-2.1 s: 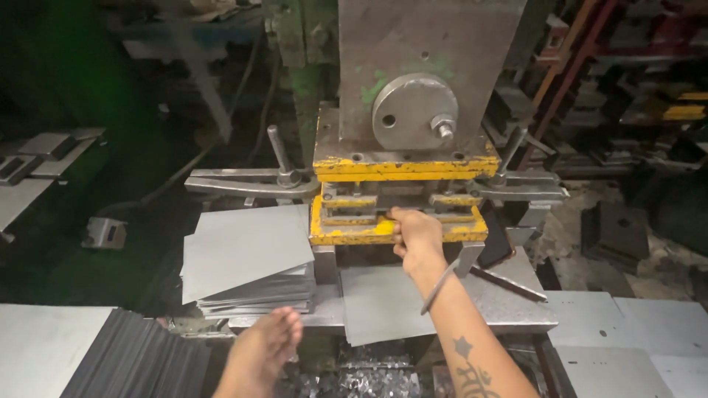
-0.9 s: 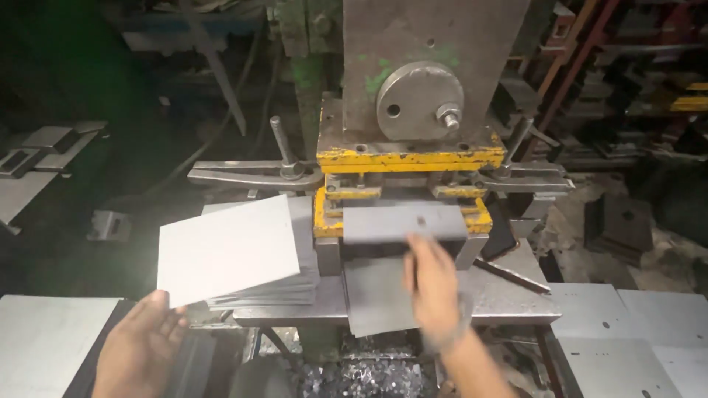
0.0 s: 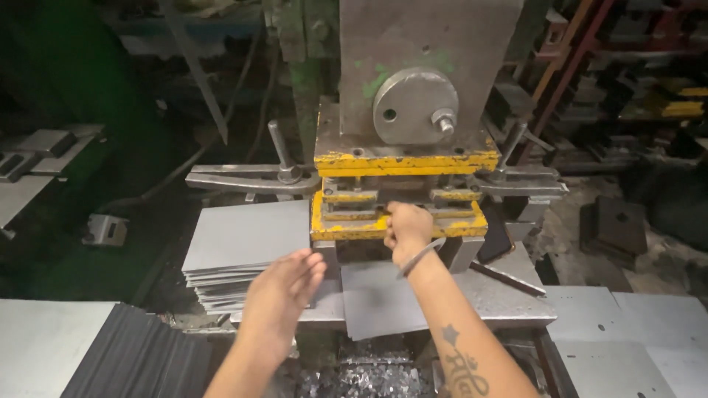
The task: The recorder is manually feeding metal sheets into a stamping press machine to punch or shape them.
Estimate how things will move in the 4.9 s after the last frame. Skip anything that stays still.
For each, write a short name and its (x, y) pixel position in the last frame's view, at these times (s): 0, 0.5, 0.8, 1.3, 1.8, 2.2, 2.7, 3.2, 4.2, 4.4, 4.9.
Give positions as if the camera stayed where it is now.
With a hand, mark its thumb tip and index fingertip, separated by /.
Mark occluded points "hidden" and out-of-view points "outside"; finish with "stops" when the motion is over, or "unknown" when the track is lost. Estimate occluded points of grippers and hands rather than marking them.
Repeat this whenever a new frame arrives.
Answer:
grey metal sheet: (396, 206) (398, 204) (399, 204) (402, 203) (401, 287) (384, 297) stops
grey metal sheet: (249, 235) (249, 235) (251, 232) (216, 243) (217, 263) (401, 242) (400, 205) (400, 205) (399, 199) (401, 208) (401, 216)
grey metal sheet: hidden hidden hidden hidden hidden (253, 233) (253, 233) (253, 233) (253, 233) (253, 233) (230, 247)
left hand: (297, 254)/(309, 250) (210, 226)/(222, 222) (197, 255)/(189, 255) (152, 262)/(155, 266) (130, 293)/(142, 297) (342, 258)/(353, 258) (283, 256)/(293, 256) (190, 249)/(177, 245) (194, 263)/(174, 265) (194, 253)/(194, 254) (161, 261)/(160, 278)
right hand: (391, 204)/(393, 209) (402, 201)/(399, 211) (400, 205)/(393, 214) (403, 201)/(400, 206) (412, 328)/(406, 334) (406, 280)/(393, 284) (392, 205)/(390, 205) (398, 204)/(396, 212) (400, 204)/(405, 207) (393, 221)/(388, 216) (407, 287)/(395, 288)

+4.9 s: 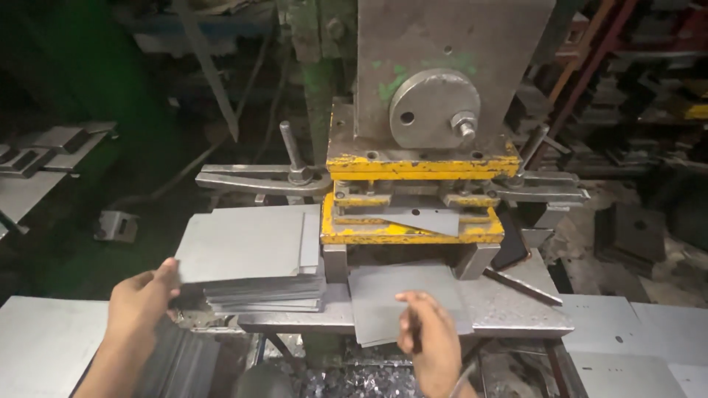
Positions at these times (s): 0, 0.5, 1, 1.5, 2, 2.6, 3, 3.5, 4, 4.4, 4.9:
grey metal sheet: (412, 218) (414, 205) (409, 225) (418, 248) (412, 304) stops
grey metal sheet: (239, 247) (242, 248) (243, 250) (243, 253) (236, 262) (251, 258) (250, 256) (254, 242) (244, 250) (184, 260) (421, 238)
left hand: (171, 259)/(170, 277) (179, 265)/(189, 286) (187, 275)/(186, 286) (176, 278)/(184, 290) (157, 305)/(170, 304) (186, 299)/(201, 308) (193, 287)/(200, 298) (205, 273)/(214, 285) (196, 293)/(205, 296) (98, 283)/(110, 298) (355, 253)/(366, 258)
right hand: (418, 290)/(405, 291) (421, 200)/(418, 209) (443, 225)/(440, 235) (430, 280)/(421, 284) (424, 322)/(416, 343) (413, 330)/(407, 349) (411, 335)/(404, 353) (402, 331)/(395, 349) (406, 335)/(398, 353) (415, 336)/(407, 352) (422, 275)/(411, 274)

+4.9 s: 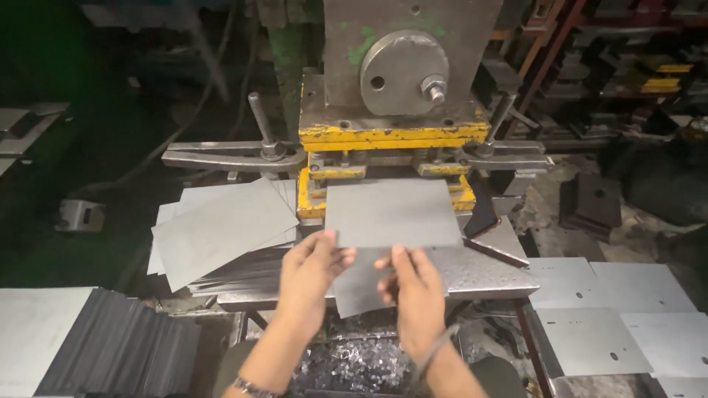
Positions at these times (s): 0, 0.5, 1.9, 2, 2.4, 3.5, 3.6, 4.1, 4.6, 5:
grey metal sheet: (392, 213) (388, 186) (392, 232) (395, 255) (371, 278) (371, 278) (371, 278) (371, 278) (371, 278) hidden
grey metal sheet: (225, 232) (225, 232) (190, 252) (201, 248) (379, 217) (389, 181) (389, 181) (391, 183) (392, 186) (387, 267)
grey metal sheet: hidden hidden hidden hidden (230, 219) (230, 219) (230, 219) (230, 219) (230, 219) (222, 207)
left hand: (328, 233)/(340, 237) (293, 285)/(304, 282) (122, 304)/(137, 302) (134, 299)/(148, 296) (325, 243)/(333, 242) (281, 264)/(252, 198) (278, 261)/(254, 197) (283, 255)/(258, 198) (281, 258)/(259, 201) (236, 233)/(250, 203)
right hand: (395, 251)/(385, 251) (381, 182)/(378, 188) (412, 272)/(411, 288) (411, 291)/(411, 304) (396, 261)/(387, 260) (387, 177)/(387, 181) (386, 177)/(385, 180) (391, 177)/(386, 186) (391, 184)/(396, 190) (394, 299)/(389, 306)

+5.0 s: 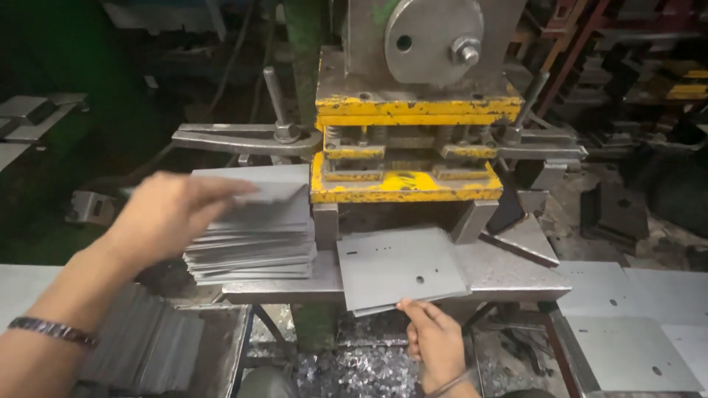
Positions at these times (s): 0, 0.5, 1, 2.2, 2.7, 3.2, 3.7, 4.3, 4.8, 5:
grey metal sheet: (400, 268) (387, 277) (387, 277) (387, 277) (387, 277) (387, 277) (387, 277) (387, 277) hidden hidden
grey metal sheet: (227, 193) (225, 198) (341, 275) (400, 174) (400, 172) (400, 167) (400, 162) (415, 241) (377, 274) (377, 274)
grey metal sheet: hidden hidden (228, 201) (228, 201) (228, 201) (228, 201) (228, 201) (226, 207) (334, 269) (398, 230)
left hand: (240, 223)/(258, 192) (263, 233)/(268, 212) (321, 192)/(307, 183) (277, 213)/(254, 185) (277, 212)/(254, 185) (276, 211)/(253, 185) (274, 215)/(251, 187) (248, 260)/(250, 203) (356, 221)/(325, 215) (285, 175)/(276, 174)
right hand: (407, 303)/(401, 311) (402, 306)/(395, 328) (372, 285)/(366, 275) (402, 167)/(397, 176) (404, 165)/(402, 173) (403, 168)/(404, 177) (406, 157)/(409, 160) (427, 279)/(421, 288) (352, 306)/(340, 295) (406, 258)/(399, 254)

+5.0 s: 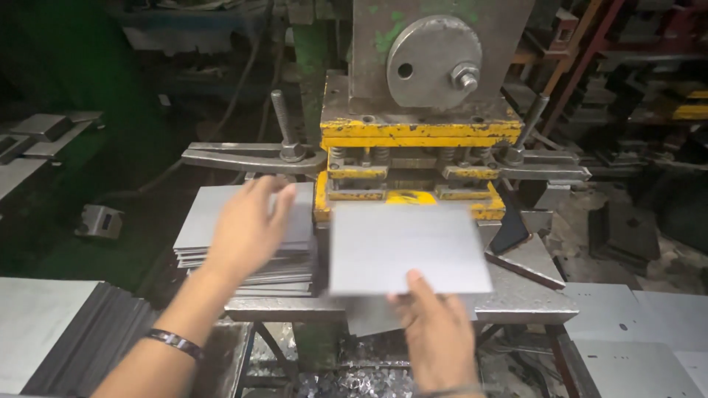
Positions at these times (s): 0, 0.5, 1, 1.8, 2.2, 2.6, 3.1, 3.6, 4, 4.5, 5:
grey metal sheet: (407, 249) (408, 189) (408, 192) (409, 192) (409, 192) (417, 245) (397, 295) stops
grey metal sheet: (238, 217) (238, 217) (238, 217) (238, 217) (238, 217) (238, 217) (320, 258) (411, 214) (406, 191) stops
left hand: (296, 192)/(286, 190) (279, 229)/(256, 202) (278, 226)/(255, 201) (279, 227)/(254, 200) (280, 228)/(255, 201) (288, 260)/(252, 204) (324, 213)/(297, 217) (289, 224)/(266, 196) stops
right hand: (413, 275)/(406, 271) (406, 197)/(397, 199) (408, 185)/(403, 189) (410, 189)/(405, 191) (415, 177)/(421, 188) (434, 284)/(429, 289) (376, 330)/(365, 321) (424, 221)/(423, 219) (409, 194)/(400, 197) (416, 188)/(409, 193) (411, 195)/(411, 196)

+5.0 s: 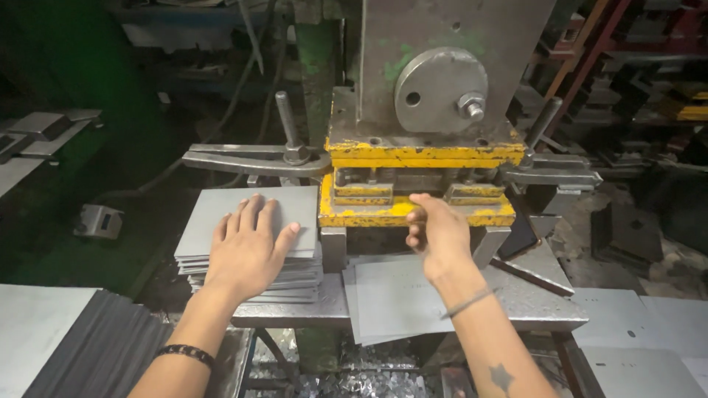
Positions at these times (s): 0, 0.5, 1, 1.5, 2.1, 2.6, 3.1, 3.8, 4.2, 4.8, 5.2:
grey metal sheet: (416, 195) (417, 197) (423, 278) (399, 298) (399, 298) (399, 298) (399, 298) (399, 298) (399, 298) hidden hidden
grey metal sheet: (249, 221) (249, 221) (238, 228) (344, 303) (419, 212) (415, 194) (415, 197) (414, 197) (414, 197) (413, 298) (441, 293)
grey metal sheet: hidden hidden hidden (246, 221) (246, 221) (246, 221) (246, 221) (246, 221) (246, 221) (234, 228) (338, 311)
left hand: (293, 230)/(268, 200) (293, 230)/(267, 202) (248, 277)/(267, 221) (362, 258)/(337, 241) (291, 232)/(269, 204) (290, 234)/(266, 204) (289, 234)/(265, 205) (291, 232)/(268, 200) (289, 240)/(264, 208) (239, 277)/(257, 226) (352, 259)/(339, 244)
right hand: (417, 198)/(417, 199) (421, 194)/(424, 199) (444, 313)/(443, 319) (367, 328)/(356, 323) (440, 216)/(440, 220) (423, 197)/(409, 197) (413, 190)/(410, 193) (418, 195)/(407, 201) (416, 199)/(408, 193) (428, 326)/(425, 347) (361, 343)/(358, 302)

